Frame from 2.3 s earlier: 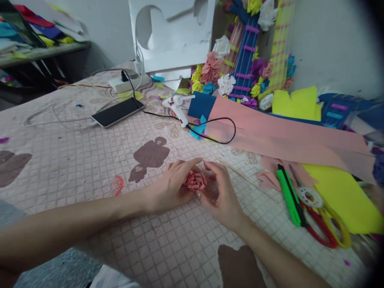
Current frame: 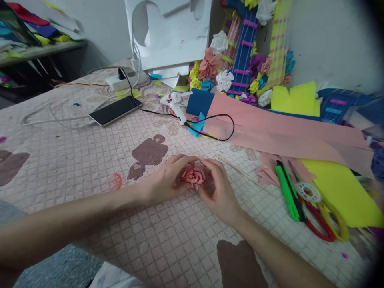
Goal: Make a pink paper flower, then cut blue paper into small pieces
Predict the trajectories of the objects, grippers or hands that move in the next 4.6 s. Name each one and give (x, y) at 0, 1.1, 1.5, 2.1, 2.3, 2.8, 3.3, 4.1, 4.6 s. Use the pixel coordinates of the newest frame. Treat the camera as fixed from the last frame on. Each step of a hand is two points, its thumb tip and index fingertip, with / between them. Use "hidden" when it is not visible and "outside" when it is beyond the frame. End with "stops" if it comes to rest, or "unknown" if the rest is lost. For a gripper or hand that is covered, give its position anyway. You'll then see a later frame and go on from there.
thin wooden skewer: (246, 177) (246, 177) (246, 177) (238, 164) (238, 170) (218, 190) (211, 187) (208, 189) (205, 189)
left hand: (190, 183)/(201, 162) (190, 185)/(199, 158) (187, 184)/(198, 157) (180, 186)/(177, 175) (179, 188)/(172, 183) (172, 182)/(173, 184) (178, 167)/(182, 167) (195, 188)/(200, 190) (197, 188)/(200, 190)
right hand: (201, 185)/(201, 162) (202, 184)/(202, 162) (220, 175)/(217, 162) (239, 167)/(240, 170) (237, 170)/(235, 173) (223, 193)/(219, 193) (216, 191)/(210, 189) (211, 191)/(205, 189) (211, 192)/(204, 191)

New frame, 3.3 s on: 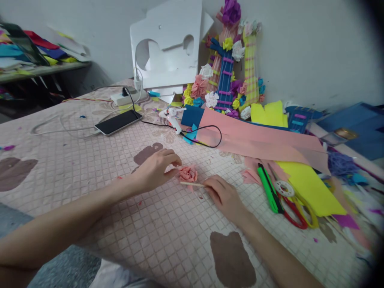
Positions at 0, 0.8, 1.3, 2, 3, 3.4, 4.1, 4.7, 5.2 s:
thin wooden skewer: (204, 186) (201, 187) (199, 188) (199, 188) (194, 183) (194, 182) (190, 186) stops
left hand: (176, 168)/(179, 169) (190, 186)/(195, 187) (192, 186)/(194, 188) (192, 185)/(194, 187) (188, 183)/(192, 182) (182, 183)/(188, 175) (177, 175)/(175, 166) (173, 169)/(174, 170) (173, 174)/(176, 168)
right hand: (208, 188)/(203, 187) (204, 189)/(199, 188) (204, 190)/(198, 189) (200, 191)/(197, 189) (194, 183)/(193, 184) (193, 187)/(193, 183) (195, 187)/(191, 188) stops

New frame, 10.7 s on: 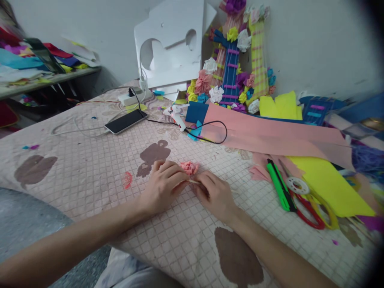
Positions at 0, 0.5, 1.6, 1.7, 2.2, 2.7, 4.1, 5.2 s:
thin wooden skewer: (195, 182) (191, 184) hidden hidden hidden hidden hidden (244, 175)
left hand: (187, 180)/(189, 181) (186, 183)/(189, 184) (186, 185)/(187, 185) (184, 185)/(187, 186) (185, 183)/(186, 187) (184, 183)/(186, 185) (185, 183)/(185, 186) (180, 177)/(182, 179)
right hand: (197, 185)/(194, 182) (192, 185)/(191, 187) (194, 187)/(189, 187) (195, 187)/(189, 185) (195, 186)/(190, 184) (194, 187)/(190, 185) (195, 188)/(190, 183) (240, 177)/(238, 174)

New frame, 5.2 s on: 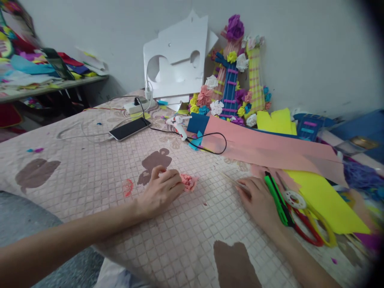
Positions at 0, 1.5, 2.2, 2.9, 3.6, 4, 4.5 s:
pink paper flower: (188, 182) (180, 177) stops
white hot glue gun: (178, 125) (225, 193) (207, 197) (211, 201) (220, 206) (228, 198) (223, 166)
left hand: (181, 186)/(183, 189) (170, 181)/(176, 186) (170, 182)/(176, 186) (171, 181)/(175, 186) (176, 185)/(177, 184) (175, 182)/(178, 181) (175, 180)/(181, 174)
right hand: (239, 188)/(237, 185) (219, 207)/(222, 208) (210, 208)/(210, 211) (212, 212)/(215, 215) (220, 214)/(216, 211) (223, 209)/(223, 209) (219, 179)/(220, 180)

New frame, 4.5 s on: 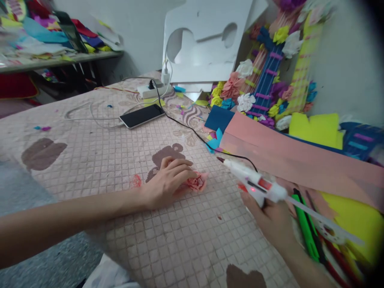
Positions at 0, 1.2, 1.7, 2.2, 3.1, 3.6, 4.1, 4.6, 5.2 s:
white hot glue gun: (255, 182) (195, 132) stops
left hand: (190, 186)/(197, 180) (192, 186)/(197, 180) (194, 186)/(198, 180) (194, 187)/(199, 171) (192, 186)/(196, 171) (194, 188)/(199, 170) stops
right hand: (243, 193)/(243, 194) (213, 172)/(218, 155) (200, 190)/(206, 165) (200, 189)/(203, 166) (203, 189)/(204, 167) (203, 190)/(203, 167) (208, 186)/(210, 167) (222, 175)/(220, 172) (226, 200)/(219, 203)

